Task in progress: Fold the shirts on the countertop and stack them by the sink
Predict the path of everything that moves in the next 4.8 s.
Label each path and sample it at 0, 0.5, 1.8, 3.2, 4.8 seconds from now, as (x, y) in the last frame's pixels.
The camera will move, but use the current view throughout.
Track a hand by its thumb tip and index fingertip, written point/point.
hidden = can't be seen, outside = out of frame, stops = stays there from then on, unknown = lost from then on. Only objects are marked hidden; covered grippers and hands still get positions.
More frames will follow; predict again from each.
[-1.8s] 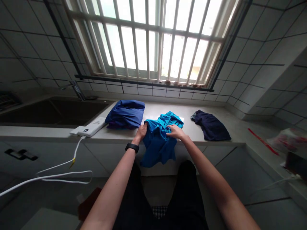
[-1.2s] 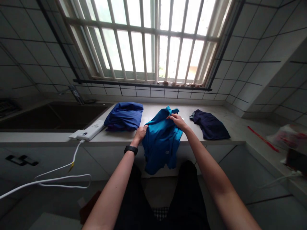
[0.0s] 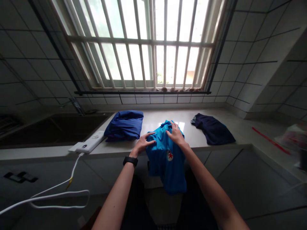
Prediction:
turquoise T-shirt with white print: (166, 153) (168, 137) (170, 142) (171, 141) (167, 148)
left hand: (155, 141)/(154, 134) (155, 137)/(154, 132) (170, 151)/(172, 150) (160, 128)/(157, 124) (150, 129)/(151, 126)
right hand: (167, 132)/(170, 123) (165, 118)/(162, 114) (176, 141)/(176, 137) (175, 114)/(174, 113) (177, 131)/(177, 127)

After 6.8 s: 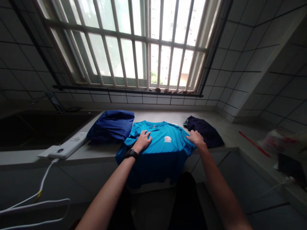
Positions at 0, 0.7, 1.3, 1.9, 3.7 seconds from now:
right hand: (184, 137)/(188, 133) (185, 127)/(184, 127) (178, 135)/(180, 134) (164, 133)/(164, 128) (163, 130)/(160, 127)

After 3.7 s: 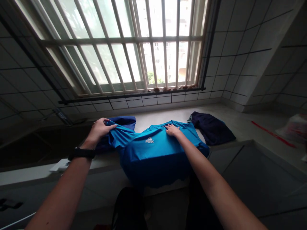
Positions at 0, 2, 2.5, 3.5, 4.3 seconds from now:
turquoise T-shirt with white print: (157, 150) (161, 150) (165, 149) stops
right hand: (166, 130)/(164, 127) (176, 133)/(175, 128) stops

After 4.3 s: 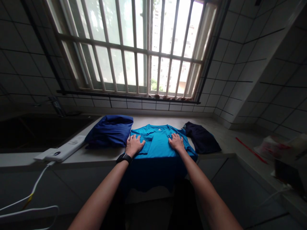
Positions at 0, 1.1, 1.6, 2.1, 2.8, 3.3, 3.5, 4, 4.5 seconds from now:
turquoise T-shirt with white print: (157, 153) (157, 154) (157, 154) (157, 153) (157, 153) (155, 144) (156, 145) (158, 150) (160, 143)
left hand: (143, 140)/(140, 136) (143, 140)/(140, 137) (144, 140)/(140, 136) (142, 139)/(140, 136) (143, 130)/(140, 130) unknown

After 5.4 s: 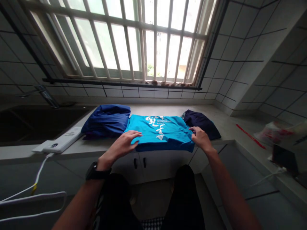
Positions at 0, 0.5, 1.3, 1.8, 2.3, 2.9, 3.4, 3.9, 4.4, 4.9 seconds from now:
turquoise T-shirt with white print: (160, 133) (153, 133) (159, 136) (159, 134) (160, 135) (159, 140) (154, 126) (155, 126) (152, 133) (151, 135)
left hand: (136, 143)/(141, 138) (141, 150)/(144, 142) (148, 141)/(148, 135) (148, 143)/(149, 138) (139, 152)/(150, 144) (129, 155)/(139, 153) (132, 113)/(132, 110) (145, 132)/(145, 128) (158, 150)/(155, 139) (130, 144)/(139, 143)
right hand: (192, 136)/(188, 133) (181, 131)/(179, 130) (165, 127)/(165, 123) (167, 126)/(165, 122) (173, 152)/(173, 150) (183, 152)/(188, 145) (176, 113)/(178, 109) (166, 135)/(165, 130) (169, 128)/(162, 124) (168, 147)/(160, 143)

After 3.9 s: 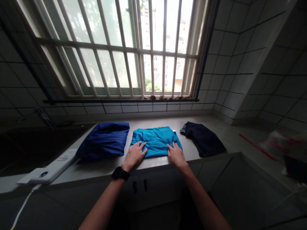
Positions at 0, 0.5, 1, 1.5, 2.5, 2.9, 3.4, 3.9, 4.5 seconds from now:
turquoise T-shirt with white print: (156, 141) (154, 150) (152, 153) (159, 144) (120, 113) (110, 134) (110, 136) (109, 136) (106, 137)
left hand: (146, 148)/(146, 143) (160, 170)/(157, 156) (129, 165)/(140, 162) (151, 140)/(151, 133) (90, 125)/(102, 114) (97, 152)/(101, 143) (112, 134)/(112, 133) (110, 131)/(108, 133) (142, 153)/(144, 152)
right hand: (168, 150)/(167, 145) (171, 143)/(164, 139) (172, 165)/(163, 161) (170, 136)/(168, 129) (131, 100)/(131, 92) (125, 131)/(127, 126) (135, 146)/(133, 141) (161, 149)/(159, 148) (162, 148)/(160, 149)

